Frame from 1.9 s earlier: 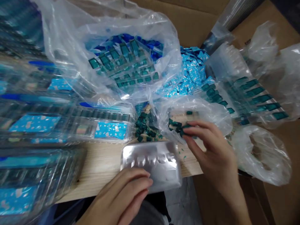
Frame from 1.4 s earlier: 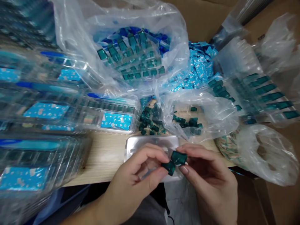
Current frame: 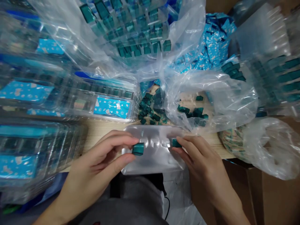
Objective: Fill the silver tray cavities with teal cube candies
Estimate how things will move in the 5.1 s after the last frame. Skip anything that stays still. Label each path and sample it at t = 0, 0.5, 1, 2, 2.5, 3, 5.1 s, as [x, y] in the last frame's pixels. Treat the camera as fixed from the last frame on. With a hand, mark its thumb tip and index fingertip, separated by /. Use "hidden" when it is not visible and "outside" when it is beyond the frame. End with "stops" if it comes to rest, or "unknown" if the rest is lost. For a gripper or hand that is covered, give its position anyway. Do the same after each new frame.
teal cube candy: [138, 149] [169, 148] [175, 143] [167, 145] stops
bunch of teal candies: hidden hidden hidden [185, 106] [187, 106] [198, 129] [181, 183]
left hand: [134, 151]/[141, 143] [162, 151]/[173, 144] [163, 151]/[180, 146] [149, 150]/[161, 144] [158, 150]/[165, 141] [175, 148]/[188, 130] [132, 164]/[136, 160]
right hand: [179, 149]/[173, 143] [189, 102]/[187, 98] unknown

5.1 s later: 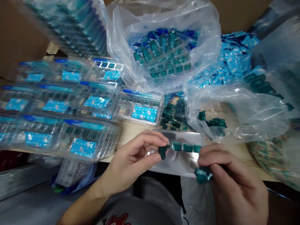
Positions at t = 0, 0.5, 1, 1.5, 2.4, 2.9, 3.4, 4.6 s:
teal cube candy: [163, 152] [168, 160] [167, 161] [172, 161] [172, 160] [163, 150] [168, 147] [165, 145]
bunch of teal candies: [203, 174] [189, 170] [191, 175] [195, 174] [177, 164] [197, 162] [216, 161] [230, 171]
left hand: [163, 154]/[167, 149] [166, 160]/[173, 156] [163, 160]/[169, 156] [168, 162]/[177, 159] [166, 156]/[171, 154] [156, 154]/[164, 152] [165, 150]/[173, 144] [146, 148]/[155, 146]
right hand: [203, 160]/[197, 165] [175, 167]/[169, 164] [175, 167]/[168, 163] [180, 169]/[176, 166] [177, 169]/[170, 177] unknown

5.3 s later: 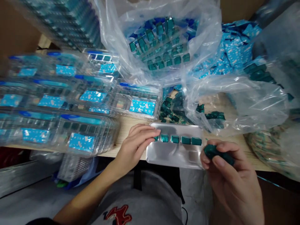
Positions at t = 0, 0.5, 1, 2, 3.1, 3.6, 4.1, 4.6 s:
clear plastic cavity tray: [175, 146] [175, 146] [175, 146] outside outside stops
teal cube candy: [175, 139] [175, 139] [175, 139] outside hidden hidden hidden hidden
teal cube candy: [165, 138] [165, 138] [165, 138] outside hidden hidden hidden hidden
teal cube candy: [156, 138] [156, 139] [154, 138] outside hidden hidden hidden hidden
bunch of teal candies: [217, 154] [239, 159] [223, 199] hidden [220, 190] [198, 199] [185, 224] outside
left hand: [153, 139]/[160, 134] [155, 144]/[161, 138] [169, 159]/[165, 166] unknown
right hand: [214, 154]/[220, 150] [236, 157]/[246, 151] [223, 188]/[218, 188] unknown

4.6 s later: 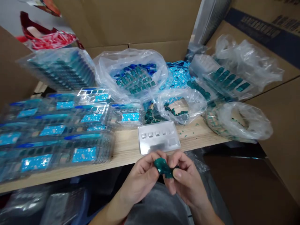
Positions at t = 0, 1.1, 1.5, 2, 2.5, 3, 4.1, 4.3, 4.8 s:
bunch of teal candies: [165, 168] [201, 171] [174, 164] [174, 159] [182, 137] hidden [165, 142] [164, 145] [165, 148]
teal cube candy: hidden [116, 141] [150, 161] [166, 160] [175, 136] [170, 129] [168, 126] stops
left hand: [158, 170]/[163, 172] [123, 146]/[130, 150] [152, 170]/[153, 168] [167, 165]/[168, 162] [159, 148]/[164, 142] [158, 148]/[163, 146] [164, 145]/[164, 143] [163, 148]/[161, 147] [165, 152]/[165, 152]
right hand: [174, 171]/[170, 169] [198, 165]/[197, 170] [163, 170]/[159, 154] [163, 169]/[163, 155] [172, 140]/[169, 131] [172, 132]/[166, 125] [169, 146]/[168, 133] [166, 153]/[163, 137] [165, 154]/[161, 138]

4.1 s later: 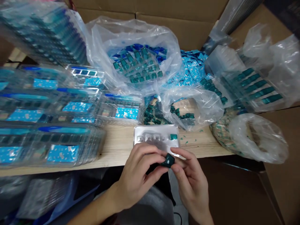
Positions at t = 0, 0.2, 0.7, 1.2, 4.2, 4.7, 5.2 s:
bunch of teal candies: [166, 161] [164, 165] [166, 170] [165, 166] hidden hidden [159, 153]
left hand: [165, 166]/[165, 162] [162, 170]/[160, 165] [165, 176]/[165, 175] [158, 167]/[163, 171] unknown
right hand: [170, 165]/[172, 152] [165, 173]/[165, 156] [164, 175]/[163, 159] [169, 165]/[161, 157] unknown

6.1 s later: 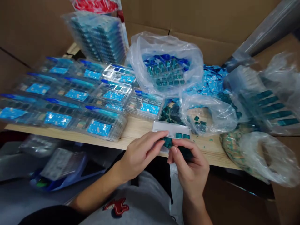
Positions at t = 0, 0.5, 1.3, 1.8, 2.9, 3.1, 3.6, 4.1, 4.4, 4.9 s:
bunch of teal candies: [182, 150] [192, 148] [194, 127] [182, 130] [176, 135] [175, 137] [178, 143] [174, 148] [173, 151] [175, 151]
teal cube candy: [167, 142] [179, 147] [184, 135] [179, 140] [171, 133] stops
left hand: [163, 142]/[172, 137] [182, 139]/[177, 145] [188, 131]/[187, 128] [176, 128]/[175, 135] [160, 132]/[164, 133] [168, 138]/[172, 134] [174, 143]/[176, 142] [169, 146]/[169, 146] [171, 149]/[167, 152] [168, 148]/[168, 153]
right hand: [171, 148]/[173, 142] [183, 146]/[188, 141] [192, 126]/[190, 124] [179, 136]/[178, 128] [173, 140]/[172, 123] [171, 138]/[172, 128] [177, 140]/[175, 140] [171, 147]/[172, 147] [169, 147]/[170, 151] [174, 153]/[172, 142]

